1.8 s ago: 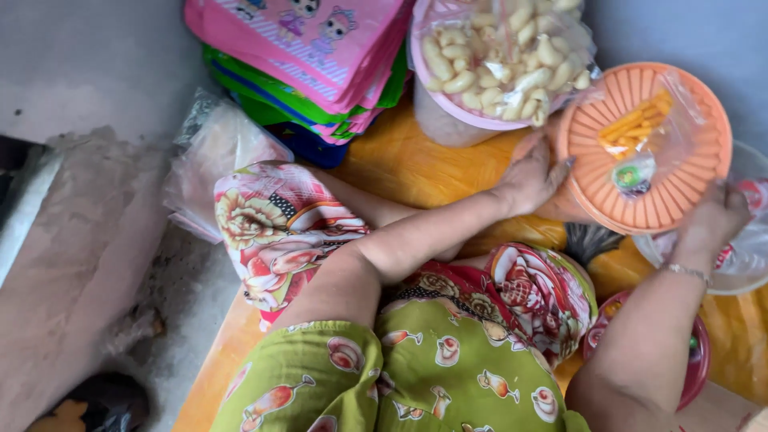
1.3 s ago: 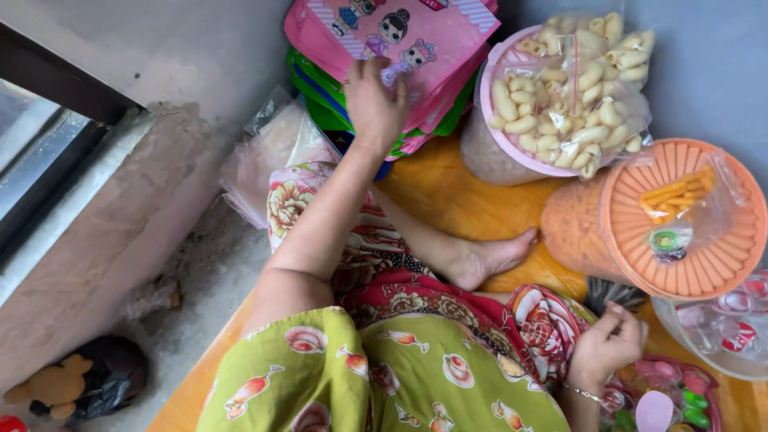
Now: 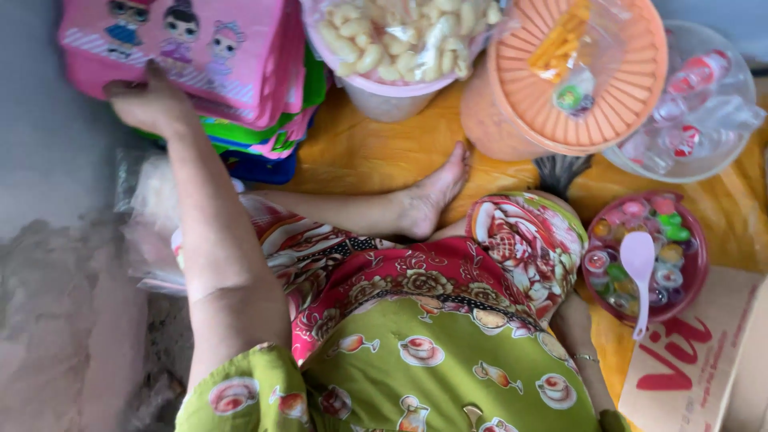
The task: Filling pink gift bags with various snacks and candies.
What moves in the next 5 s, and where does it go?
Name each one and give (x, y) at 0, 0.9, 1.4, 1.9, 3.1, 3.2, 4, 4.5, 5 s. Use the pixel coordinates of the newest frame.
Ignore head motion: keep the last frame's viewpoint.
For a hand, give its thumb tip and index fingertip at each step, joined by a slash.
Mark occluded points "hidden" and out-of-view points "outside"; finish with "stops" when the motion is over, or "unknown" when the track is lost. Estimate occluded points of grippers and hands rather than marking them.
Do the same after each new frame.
pink LOL gift bag: (168, 42) (176, 55) (160, 47) (87, 76) (215, 237) (227, 213) (195, 230) (260, 218) (265, 227)
dark feather duster: (560, 174) (573, 200) (592, 215) hidden (300, 192) (249, 256) (334, 181) (493, 138) (373, 174)
left hand: (148, 65)/(134, 80) (146, 88)/(136, 75) (147, 75)/(136, 67) (91, 88)/(68, 74) (190, 243)/(203, 234) (190, 246)/(199, 234) (193, 233)/(179, 228) (295, 269)/(293, 253) (274, 278)/(273, 262)
right hand: (535, 314)/(542, 301) (579, 273)/(576, 281) (627, 288)/(592, 288) unknown

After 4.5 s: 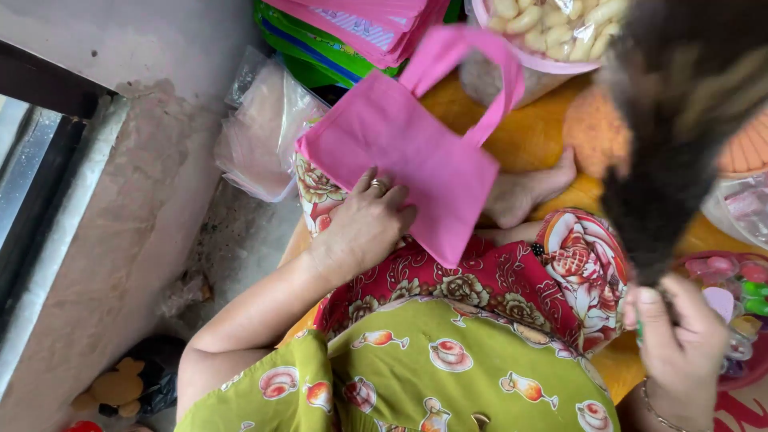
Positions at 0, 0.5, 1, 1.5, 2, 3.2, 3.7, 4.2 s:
pink LOL gift bag: (400, 162) (388, 175) (368, 194) (372, 208) (369, 218) (388, 177) (392, 175) (431, 165)
dark feather duster: (666, 162) (503, 159) (523, 165) (508, 165) (508, 175) (464, 212) (526, 165) (558, 156)
left hand: (405, 223)/(407, 208) (373, 226)/(375, 211) (342, 256)/(342, 252) (365, 279)/(380, 228) (368, 170)/(372, 148) (389, 234)/(385, 219) (403, 221)/(414, 169) (447, 143)/(455, 151)
right hand: (637, 293)/(632, 282) (552, 253)/(547, 234) (574, 279)/(573, 257) (569, 279)/(571, 259) (579, 298)/(579, 278) (565, 291)/(566, 273) (599, 254)/(607, 239) (491, 251)/(509, 198)

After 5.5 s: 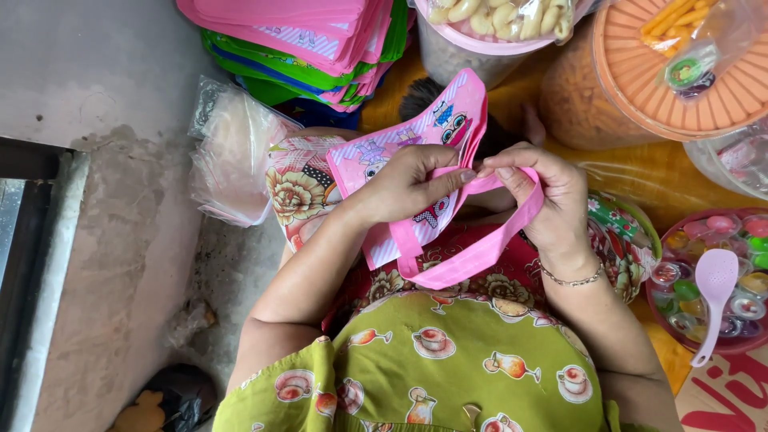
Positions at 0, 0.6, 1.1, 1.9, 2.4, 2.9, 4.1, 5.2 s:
pink LOL gift bag: (414, 168) (458, 164) (434, 158) (383, 98) (463, 131) (465, 123) (499, 113) (480, 130)
dark feather duster: (498, 132) (498, 132) (498, 132) (693, 202) (643, 218) (574, 241) (582, 244) (580, 237)
left hand: (464, 176)/(450, 187) (406, 120)/(404, 86) (411, 115)/(431, 69) (368, 64)/outside (568, 250)/(595, 229) (449, 68)/outside (469, 200)/(436, 114) (409, 130)/(397, 80)
right hand: (498, 166)/(489, 166) (593, 214)/(611, 162) (544, 197)/(561, 182) (723, 327)/(728, 322) (551, 259)/(543, 267) (551, 253)/(558, 266) (558, 250)/(556, 268) (553, 246)/(561, 261)

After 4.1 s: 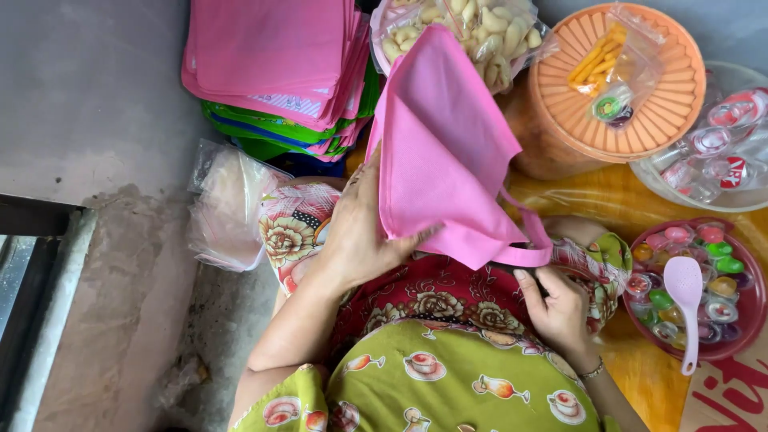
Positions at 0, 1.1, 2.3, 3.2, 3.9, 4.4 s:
pink LOL gift bag: (446, 154) (436, 168) (439, 188) (428, 189) (375, 181) (369, 182)
dark feather duster: (518, 258) (517, 254) (517, 253) (506, 244) (532, 269) (629, 279)
left hand: (429, 228)/(396, 158) (373, 172)/(363, 131) (369, 168)/(376, 150) (356, 174)/(359, 170) (328, 187)/(316, 188) (310, 204)/(302, 206)
right hand: (525, 270)/(527, 288) (520, 266)/(530, 280) (524, 270)/(533, 286) (525, 267)/(532, 280) (596, 314)/(611, 323) (694, 239)/(684, 208)

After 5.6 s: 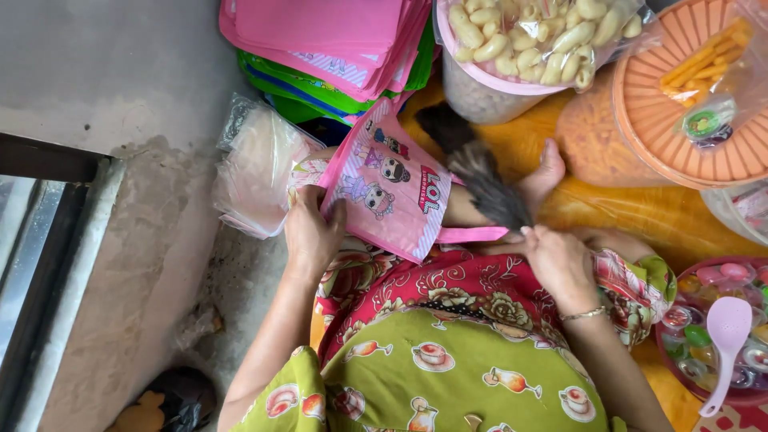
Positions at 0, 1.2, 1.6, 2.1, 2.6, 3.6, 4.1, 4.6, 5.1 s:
pink LOL gift bag: (386, 182) (409, 193) (418, 182) (335, 57) (359, 71) (483, 150) (487, 192) (449, 87) (515, 259)
dark feather duster: (478, 170) (473, 177) (495, 163) outside (473, 177) (655, 155) (585, 194) (639, 188) (718, 197)
left hand: (342, 203)/(325, 198) (382, 224)/(371, 195) (384, 185)/(376, 172) (308, 70)/(277, 25) (344, 119)/(334, 84) (440, 227)/(435, 234) (463, 223)/(479, 204) (431, 155)/(461, 111) (461, 260)/(473, 236)
right hand: (529, 232)/(531, 245) (536, 262)/(553, 260) (554, 258)/(576, 262) outside (549, 245)/(561, 239) (615, 246)/(589, 233) (640, 310)/(636, 309) (651, 314)/(645, 305) (670, 317)/(665, 304)

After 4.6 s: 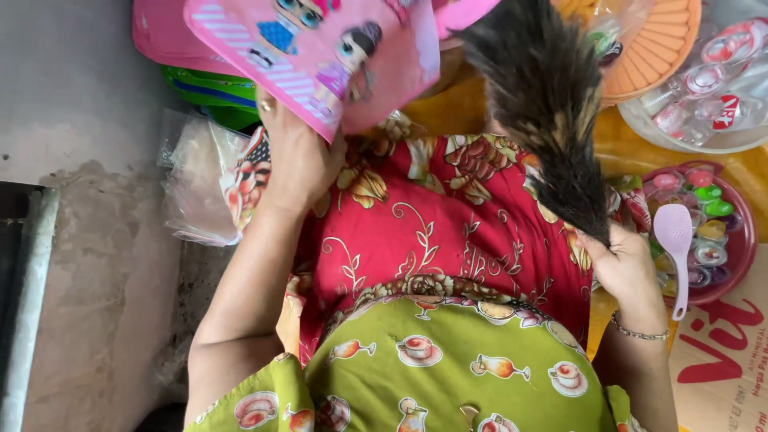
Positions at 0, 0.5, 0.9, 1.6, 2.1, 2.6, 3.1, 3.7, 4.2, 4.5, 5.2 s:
pink LOL gift bag: (330, 50) (437, 211) (476, 235) (642, 202) (624, 189) (522, 151) (389, 129) (308, 168) (293, 162) (270, 181) (273, 155)
dark feather duster: (554, 120) (620, 113) (475, 83) (604, 125) (750, 173) (668, 14) outside (296, 167) (305, 190) (315, 147) (524, 49)
small packet of macaroni snacks: (394, 122) (394, 122) (394, 122) (385, 119) (382, 118) (394, 85) (375, 94) stops
left hand: (336, 125)/(347, 72) (388, 225)/(392, 198) (438, 247)/(490, 202) (432, 73)/(433, 65) (428, 152)/(417, 127) (408, 78)/(444, 102) (356, 116)/(355, 114) (250, 189)/(241, 165) (262, 209)/(268, 224) (245, 194)/(237, 190) (310, 234)/(315, 207)
right hand: (586, 237)/(580, 230) (601, 235)/(595, 224) (498, 237)/(504, 211) (724, 194)/(724, 194) (670, 180)/(733, 111) (574, 130)/(591, 106) (482, 68)/(496, 86) (407, 213)/(414, 214) (419, 207)/(430, 214) (445, 197)/(454, 214) (601, 173)/(598, 203)

